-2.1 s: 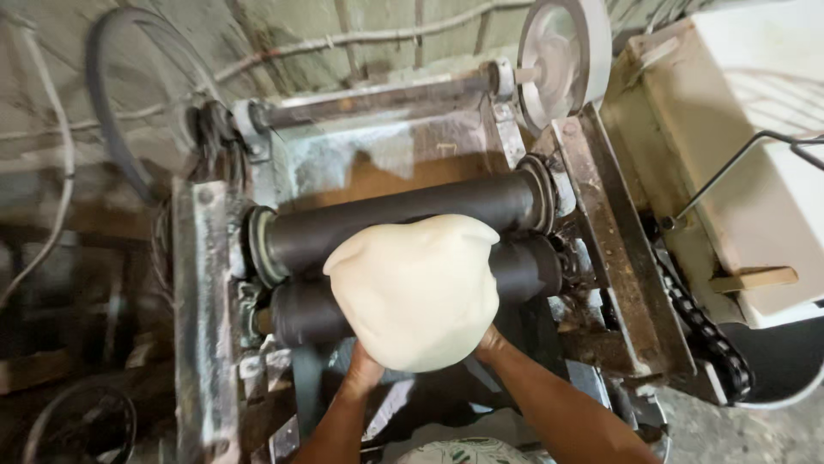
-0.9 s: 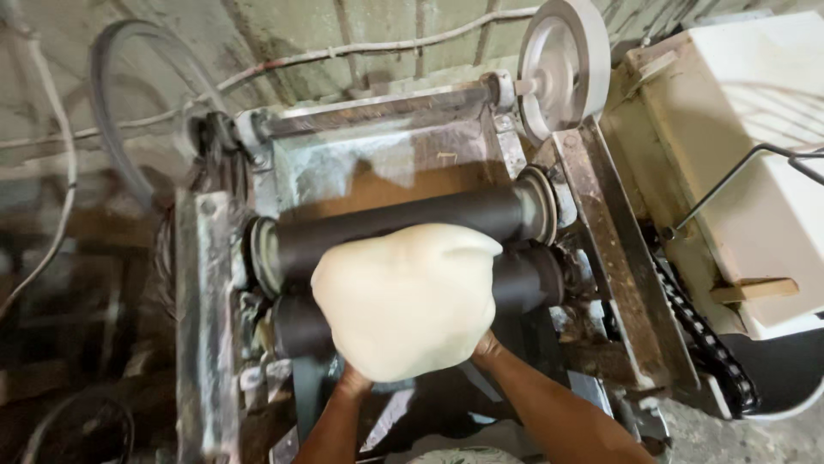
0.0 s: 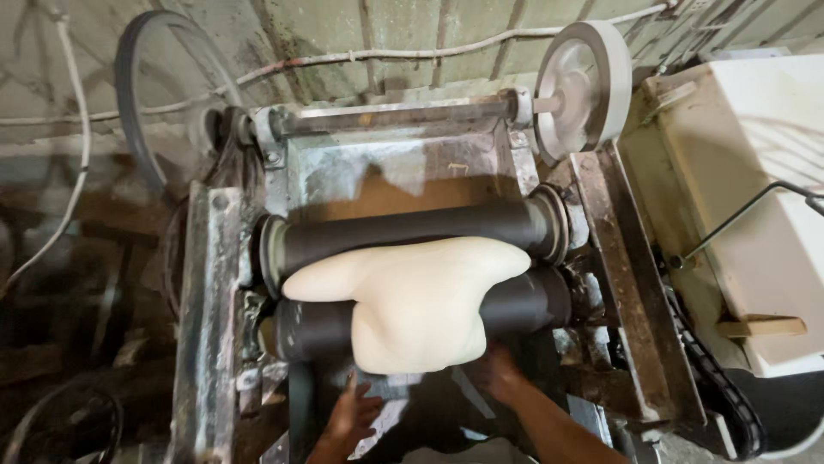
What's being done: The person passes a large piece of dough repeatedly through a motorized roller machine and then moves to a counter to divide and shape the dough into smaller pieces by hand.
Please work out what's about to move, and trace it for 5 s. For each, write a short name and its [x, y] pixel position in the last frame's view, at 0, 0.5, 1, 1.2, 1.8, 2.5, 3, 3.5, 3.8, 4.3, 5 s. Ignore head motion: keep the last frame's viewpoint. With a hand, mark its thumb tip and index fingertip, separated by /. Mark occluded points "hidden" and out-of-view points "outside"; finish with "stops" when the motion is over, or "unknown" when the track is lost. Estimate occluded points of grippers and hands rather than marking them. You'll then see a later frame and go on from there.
large piece of white dough: [415, 300] [420, 305] [421, 314] [420, 291] [418, 311] [415, 296] [412, 302] [414, 317] [410, 295] [411, 311] [408, 302]
left hand: [357, 367]/[372, 370] [376, 340]/[390, 322] [333, 379]/[360, 350] [346, 383]/[362, 377] [379, 336]/[397, 323] [345, 376]/[362, 374] [368, 322]/[385, 312] [313, 389]/[351, 357] [351, 370]/[369, 378] [367, 333]/[387, 316] [357, 365]/[373, 376]
right hand: [486, 338]/[471, 344] [462, 325]/[444, 320] [533, 354]/[495, 342] [515, 360]/[494, 356] [484, 322]/[459, 311] [516, 360]/[501, 348] [467, 317]/[448, 313] [535, 361]/[495, 349] [497, 355]/[482, 355] [468, 324]/[452, 318] [485, 337]/[472, 339]

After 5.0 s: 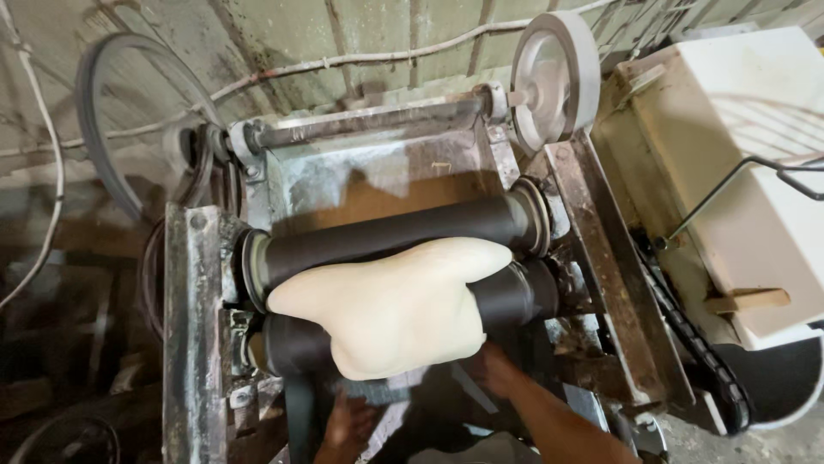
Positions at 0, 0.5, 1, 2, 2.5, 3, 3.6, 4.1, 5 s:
left hand: [351, 375]/[369, 384] [357, 351]/[374, 333] [301, 406]/[328, 367] [339, 362]/[369, 343] [351, 376]/[365, 372] [363, 346]/[381, 333] [330, 393]/[347, 387] [363, 317]/[382, 312] [355, 364]/[368, 364]
right hand: [478, 336]/[466, 339] [454, 328]/[440, 322] [530, 356]/[498, 336] [483, 333]/[447, 322] [486, 345]/[479, 345] [453, 329]/[439, 324] [503, 346]/[481, 347] [442, 311]/[427, 310] [475, 338]/[462, 350]

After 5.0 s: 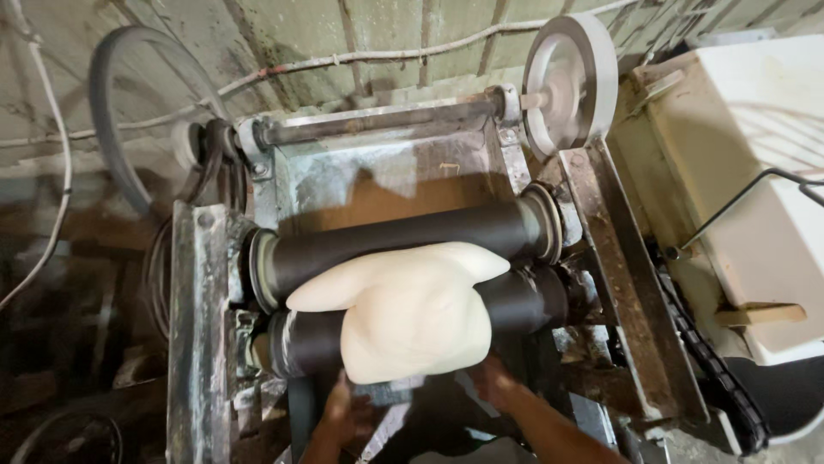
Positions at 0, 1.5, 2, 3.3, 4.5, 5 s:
large piece of white dough: [411, 311] [408, 313] [407, 323] [403, 327] [402, 332] [420, 313]
left hand: [359, 370]/[372, 370] [367, 320]/[385, 319] [322, 385]/[365, 357] [317, 394]/[355, 360] [324, 396]/[354, 360] [369, 355]/[381, 354]
right hand: [480, 346]/[466, 357] [459, 319]/[444, 322] [496, 346]/[461, 338] [493, 349]/[459, 343] [507, 350]/[468, 339] [475, 327]/[460, 333]

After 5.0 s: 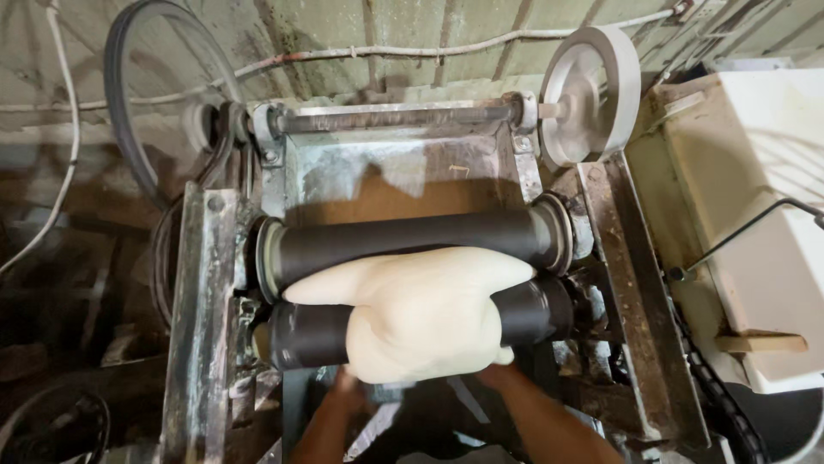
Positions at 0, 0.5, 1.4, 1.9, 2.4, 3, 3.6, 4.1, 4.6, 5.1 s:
large piece of white dough: [420, 312] [415, 319] [411, 316] [411, 332] [404, 313] [411, 327] [408, 312] [411, 323] [410, 302] [408, 311]
left hand: [367, 351]/[378, 350] [359, 354]/[379, 336] [361, 304]/[382, 301] [324, 381]/[364, 352] [360, 336]/[375, 342] [339, 363]/[369, 339] [361, 320]/[379, 328] [349, 362]/[376, 338] [340, 383]/[351, 381] [372, 322]/[391, 311]
right hand: [474, 330]/[458, 335] [472, 338]/[446, 329] [451, 310]/[435, 309] [520, 355]/[476, 344] [467, 329]/[452, 331] [505, 344]/[462, 332] [461, 324]/[451, 324] [491, 341]/[456, 335] [495, 353]/[477, 357] [458, 330]/[445, 324]

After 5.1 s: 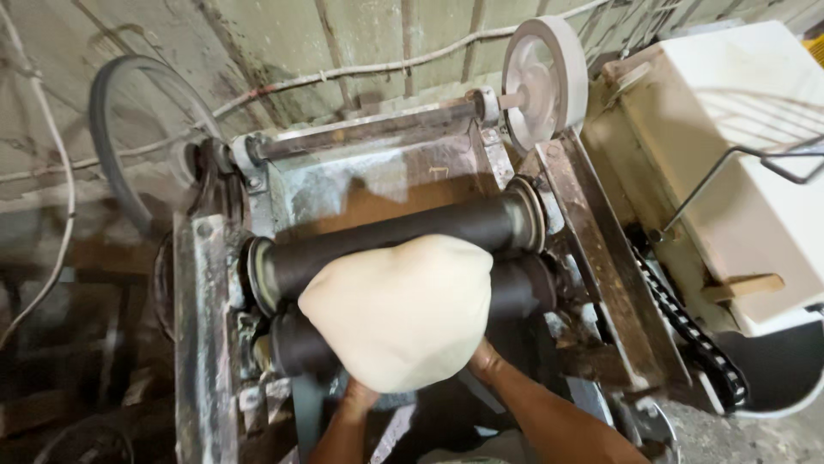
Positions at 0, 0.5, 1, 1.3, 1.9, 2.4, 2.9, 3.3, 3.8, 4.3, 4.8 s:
left hand: [365, 325]/[384, 313] [328, 387]/[353, 354] [363, 312]/[382, 310] [363, 339]/[384, 326] [332, 382]/[349, 371] [363, 323]/[380, 308] [284, 419]/[310, 376] [364, 349]/[379, 352] [347, 367]/[366, 340] [342, 382]/[353, 377] [361, 337]/[381, 322]
right hand: [451, 322]/[439, 319] [518, 347]/[491, 329] [448, 303]/[435, 307] [455, 320]/[442, 317] [515, 343]/[495, 342] [452, 309]/[434, 312] [528, 337]/[489, 333] [468, 322]/[453, 331] [469, 327]/[449, 322] [513, 347]/[493, 351] [450, 316]/[438, 313]

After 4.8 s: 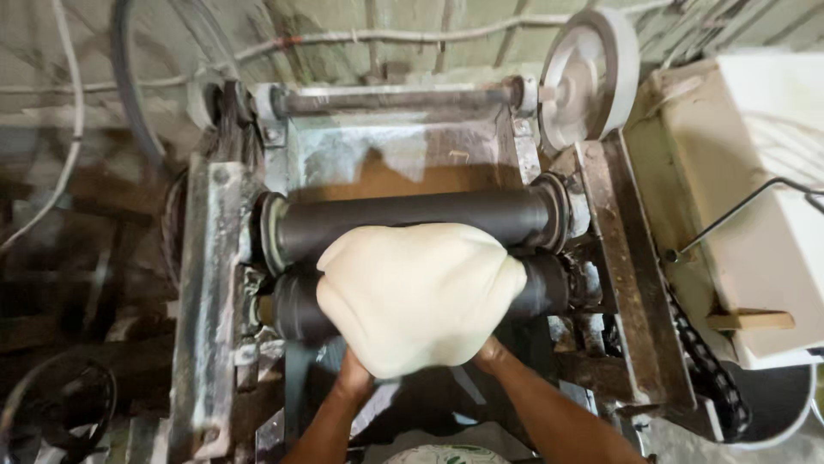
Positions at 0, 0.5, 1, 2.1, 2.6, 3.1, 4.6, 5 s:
left hand: [366, 315]/[387, 303] [318, 361]/[350, 338] [375, 306]/[393, 305] [372, 307]/[386, 310] [342, 328]/[371, 308] [341, 353]/[353, 348] [362, 271]/[380, 276] [388, 333]/[402, 339]
right hand: [456, 307]/[443, 302] [525, 351]/[490, 335] [456, 292]/[442, 295] [460, 298]/[445, 303] [475, 316]/[445, 308] [493, 330]/[479, 331] [460, 288]/[448, 291] [460, 343]/[449, 344]

